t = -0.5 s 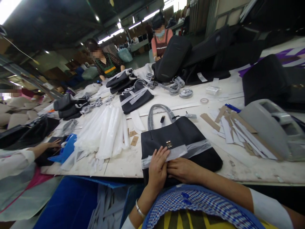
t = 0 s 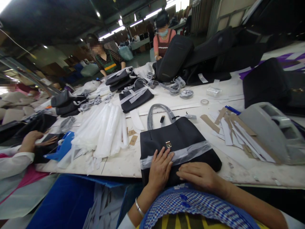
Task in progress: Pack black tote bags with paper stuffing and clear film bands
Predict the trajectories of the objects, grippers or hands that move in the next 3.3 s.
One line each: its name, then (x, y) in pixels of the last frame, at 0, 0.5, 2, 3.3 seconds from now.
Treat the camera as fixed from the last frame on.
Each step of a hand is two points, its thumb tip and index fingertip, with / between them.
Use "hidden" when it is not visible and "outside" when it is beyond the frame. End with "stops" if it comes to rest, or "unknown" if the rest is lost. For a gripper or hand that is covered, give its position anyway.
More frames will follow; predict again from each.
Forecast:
clear film band: (177, 155) (173, 158) (172, 157) (169, 158)
small piece of clear tape: hidden hidden outside (232, 158)
left hand: (170, 163)/(174, 154) (176, 166)/(181, 155) stops
right hand: (184, 176)/(175, 172) (210, 152)/(203, 147) outside (242, 163)/(229, 160)

